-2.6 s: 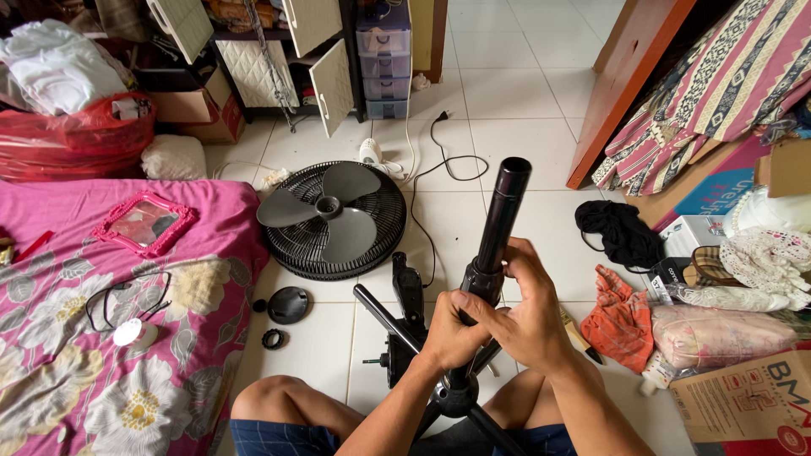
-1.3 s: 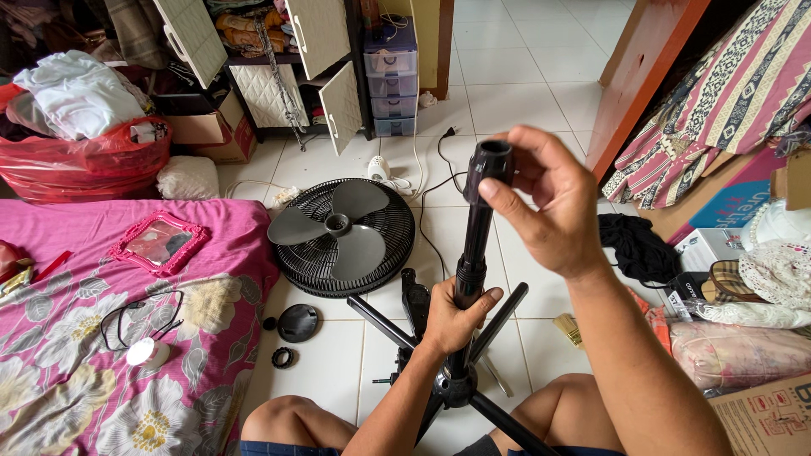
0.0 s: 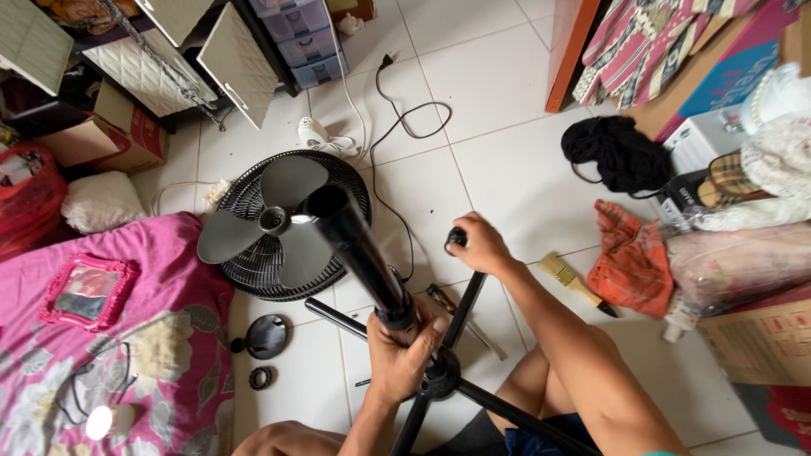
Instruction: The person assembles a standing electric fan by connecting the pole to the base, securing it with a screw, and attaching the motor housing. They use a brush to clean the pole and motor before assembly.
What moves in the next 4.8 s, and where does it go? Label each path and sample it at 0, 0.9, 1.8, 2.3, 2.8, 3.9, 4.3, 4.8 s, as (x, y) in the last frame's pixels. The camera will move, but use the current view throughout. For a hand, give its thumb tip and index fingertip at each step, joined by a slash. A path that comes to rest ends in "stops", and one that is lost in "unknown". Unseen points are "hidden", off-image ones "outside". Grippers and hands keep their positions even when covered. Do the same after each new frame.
black fan stand (pole with cross base): (400, 323) (407, 342) (376, 401) (342, 411) (344, 416) (334, 292) (398, 286) (409, 191)
left hand: (445, 318)/(428, 340) (449, 331)/(439, 340) (446, 336)/(426, 356) (427, 318)/(413, 330) (426, 329)/(411, 336) (401, 259)/(398, 279) (427, 298)/(425, 263) (441, 252)/(391, 184)
right hand: (452, 248)/(459, 227) (349, 287)/(381, 304) unknown

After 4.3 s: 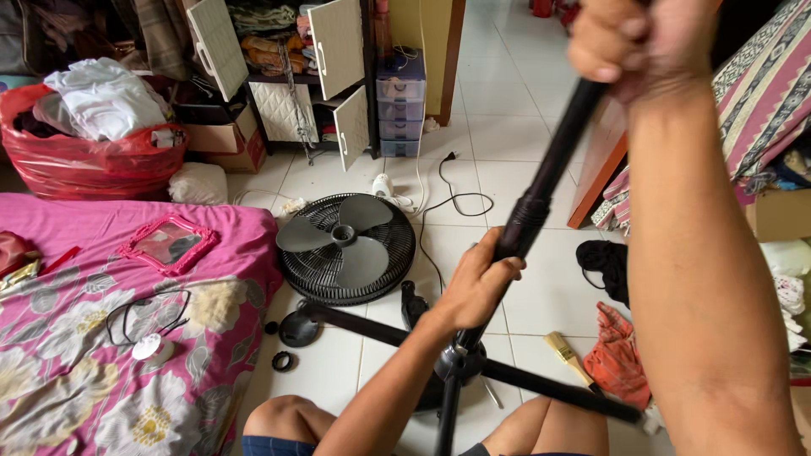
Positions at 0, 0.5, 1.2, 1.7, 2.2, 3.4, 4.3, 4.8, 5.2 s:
black fan stand (pole with cross base): (513, 243) (525, 199) (527, 202) (542, 216) (558, 214) (538, 292) (512, 276) (512, 279) (463, 293)
left hand: (522, 261)/(518, 247) (543, 230)/(513, 194) (565, 206)/(540, 197) (553, 263)/(533, 255) (574, 260)/(546, 245) (520, 348)/(499, 334) (519, 294)/(511, 267) (515, 288)/(504, 270) (492, 289)/(478, 293)
right hand: outside/(648, 22) outside/(656, 10) outside unknown

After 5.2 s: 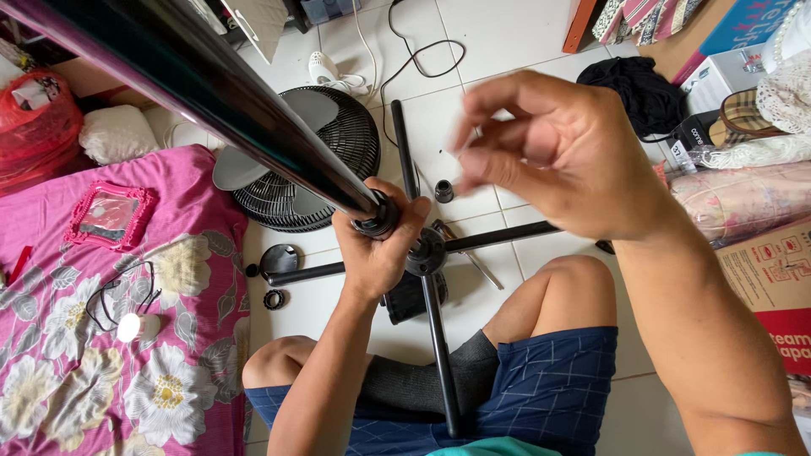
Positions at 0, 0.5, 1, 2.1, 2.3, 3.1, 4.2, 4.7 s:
black fan stand (pole with cross base): (385, 223) (337, 242) (324, 268) (292, 262) (289, 212) (391, 56) (375, 58) (368, 61)
black fan motor housing: (408, 291) (408, 291) (408, 291) (408, 291) (408, 291) (408, 291) (408, 291) (395, 267)
left hand: (422, 206)/(405, 216) (374, 221)/(351, 230) (362, 255)/(336, 257) (307, 247)/(285, 247) (304, 193)/(274, 189) (426, 18)/(411, 28) (401, 43)/(382, 48) (395, 45)/(376, 53)
right hand: (460, 161)/(449, 118) (471, 289)/(475, 284) (456, 279)/(461, 262) (412, 318)/(413, 264) (416, 289)/(423, 261) (448, 178)/(455, 159) (392, 207)/(398, 198) (381, 244)/(410, 209)

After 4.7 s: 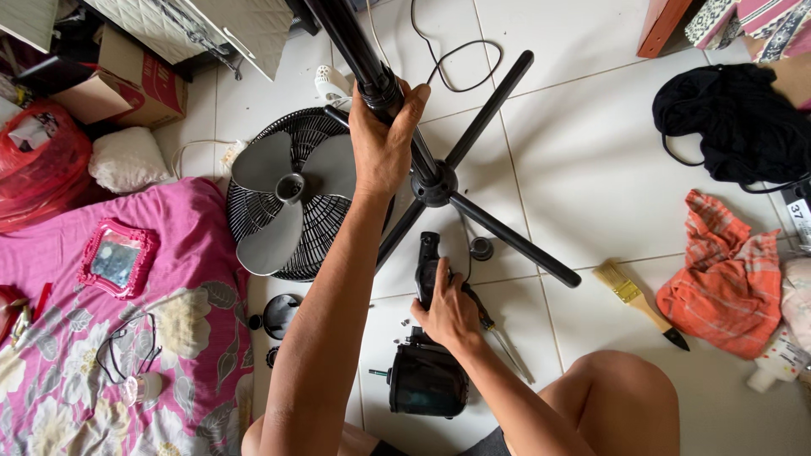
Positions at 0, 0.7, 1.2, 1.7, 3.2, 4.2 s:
black fan stand (pole with cross base): (390, 111) (415, 137) (446, 147) (452, 152) (464, 134) (474, 165)
black fan motor housing: (428, 345) (433, 350) (439, 353) (441, 354) (449, 358) (449, 358)
screwdriver with black and orange handle: (495, 332) (495, 332) (495, 332) (495, 332) (517, 324) (498, 192)
left hand: (428, 91)/(402, 100) (451, 116)/(425, 125) (483, 129)/(458, 134) (485, 145)/(464, 147) (448, 297)/(435, 271) (501, 168)/(482, 171)
right hand: (414, 304)/(450, 260) (419, 309)/(457, 268) (428, 306)/(470, 269) (428, 309)/(468, 271) (509, 324)/(524, 310) (501, 210)/(523, 175)

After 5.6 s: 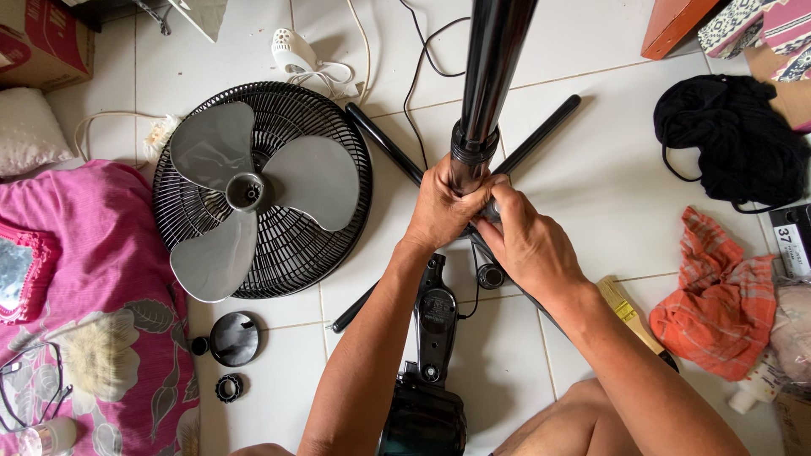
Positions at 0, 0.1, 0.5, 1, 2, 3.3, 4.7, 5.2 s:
black fan stand (pole with cross base): (468, 175) (467, 176) (472, 172) (468, 173) (463, 176) (463, 176) (463, 176) (491, 167)
black plastic pole sleeve: (490, 276) (490, 276) (490, 276) (490, 276) (491, 276) (415, 343) (253, 372) (253, 372)
screwdriver with black and orange handle: (488, 212) (489, 213) (493, 213) (500, 207) (548, 338) (523, 352) stops
left hand: (501, 183)/(481, 179) (501, 185)/(481, 181) (499, 189)/(488, 176) (489, 194)/(473, 166) (496, 286)/(482, 262) (439, 351)/(409, 309) (426, 372)/(405, 342) (402, 301)/(379, 285)
right hand: (481, 224)/(501, 184) (479, 227)/(501, 187) (480, 225)/(491, 194) (487, 219)/(503, 191) (558, 307)/(573, 290) (410, 358)/(419, 316) (455, 251)/(474, 240) (454, 220)/(510, 175)

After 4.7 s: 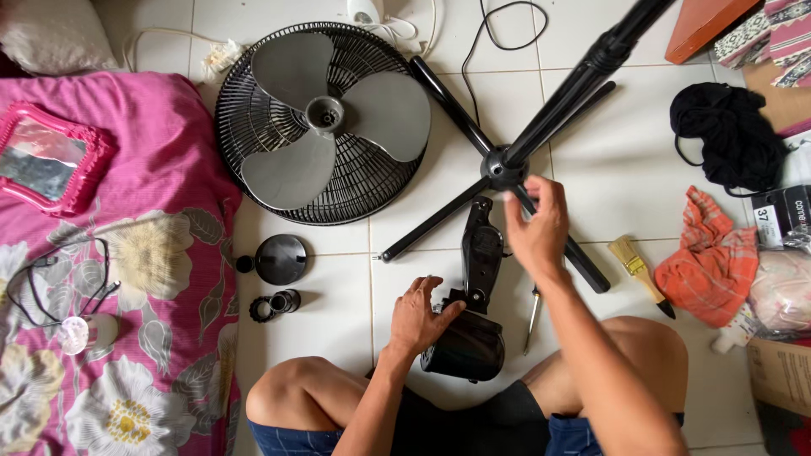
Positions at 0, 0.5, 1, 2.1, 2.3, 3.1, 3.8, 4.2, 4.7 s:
black fan stand (pole with cross base): (573, 91) (592, 99) (597, 73) (729, 50) (760, 63) (796, 120) (775, 106) (775, 120) (785, 162)
black fan motor housing: (471, 310) (471, 310) (472, 314) (435, 292) (428, 287) (466, 208) (482, 131) (482, 103) (502, 91)
left hand: (461, 308)/(435, 286) (443, 243)/(415, 232) (501, 287)/(447, 244) (465, 272)/(422, 217) (454, 265)/(415, 212) (489, 194)/(455, 144) (506, 112)/(475, 73) (509, 80)/(471, 45) (488, 127)/(462, 99)
right hand: (508, 194)/(527, 186) (508, 169)/(563, 133) (531, 120)/(559, 110) (677, 68)/(728, 40) (713, 89)/(741, 73) (789, 135)/(786, 127) (690, 151)/(723, 146) (672, 180)/(682, 170) (674, 198)/(683, 185)

